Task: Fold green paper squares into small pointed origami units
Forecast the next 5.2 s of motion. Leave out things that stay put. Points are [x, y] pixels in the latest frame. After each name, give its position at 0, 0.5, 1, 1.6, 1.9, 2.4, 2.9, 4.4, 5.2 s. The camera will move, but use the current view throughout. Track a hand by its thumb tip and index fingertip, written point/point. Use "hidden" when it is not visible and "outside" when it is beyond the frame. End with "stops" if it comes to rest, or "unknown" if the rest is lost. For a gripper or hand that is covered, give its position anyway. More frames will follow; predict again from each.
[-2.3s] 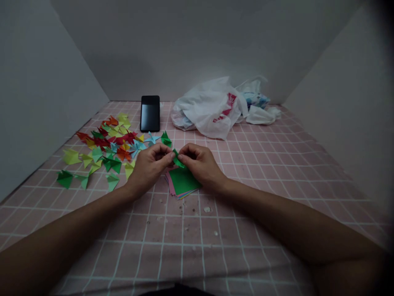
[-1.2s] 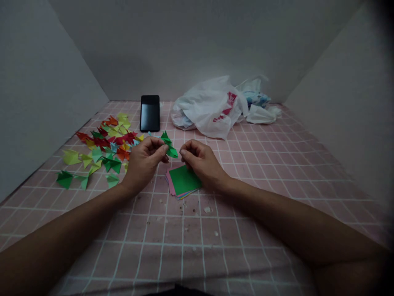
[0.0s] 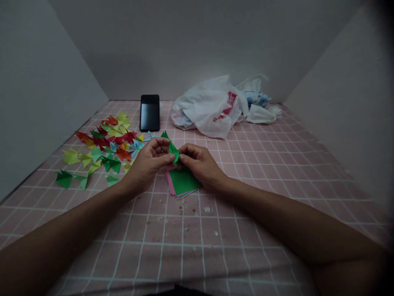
left hand: [178, 157]/[170, 145] [181, 158]/[174, 150] [179, 158]/[173, 147] [182, 161]/[177, 149] [183, 157]/[178, 163] [182, 157]/[176, 163] [178, 154]/[172, 163] [180, 155]/[172, 163] [182, 159]/[176, 167]
right hand: [176, 157]/[179, 160] [178, 152]/[182, 155] [177, 152]/[181, 155] [180, 146]/[185, 154] [177, 150]/[184, 158] [179, 149]/[185, 159] [181, 146]/[187, 154] [185, 137]/[185, 152] [175, 151]/[183, 157]

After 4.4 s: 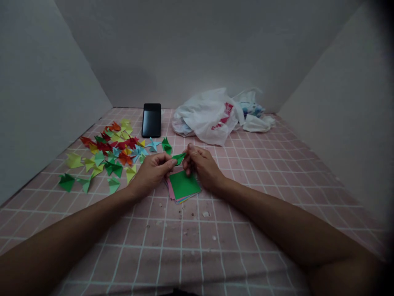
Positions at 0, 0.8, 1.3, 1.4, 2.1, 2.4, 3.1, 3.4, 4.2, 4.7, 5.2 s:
left hand: [181, 161]/[173, 169] [182, 165]/[176, 172] [181, 161]/[177, 168] [179, 158]/[174, 166] [181, 160]/[176, 168] [180, 158]/[180, 167] [180, 158]/[179, 166] [181, 158]/[178, 168] [177, 163]/[174, 171] [172, 151]/[171, 157] [179, 160]/[171, 164]
right hand: [185, 144]/[185, 158] [176, 157]/[183, 162] [176, 155]/[182, 162] [179, 150]/[183, 162] [177, 155]/[184, 162] [179, 153]/[185, 160] [179, 154]/[185, 160] [179, 153]/[186, 161] [179, 155]/[185, 161] [178, 158]/[185, 162] [177, 160]/[183, 165]

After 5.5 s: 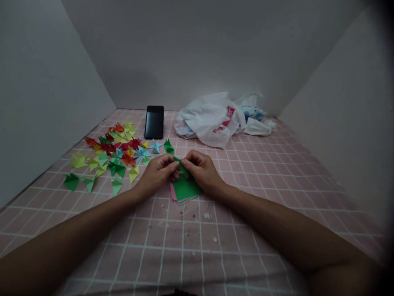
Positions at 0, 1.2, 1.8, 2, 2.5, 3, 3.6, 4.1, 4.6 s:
left hand: [183, 164]/[177, 168] [182, 165]/[177, 154] [183, 167]/[176, 160] stops

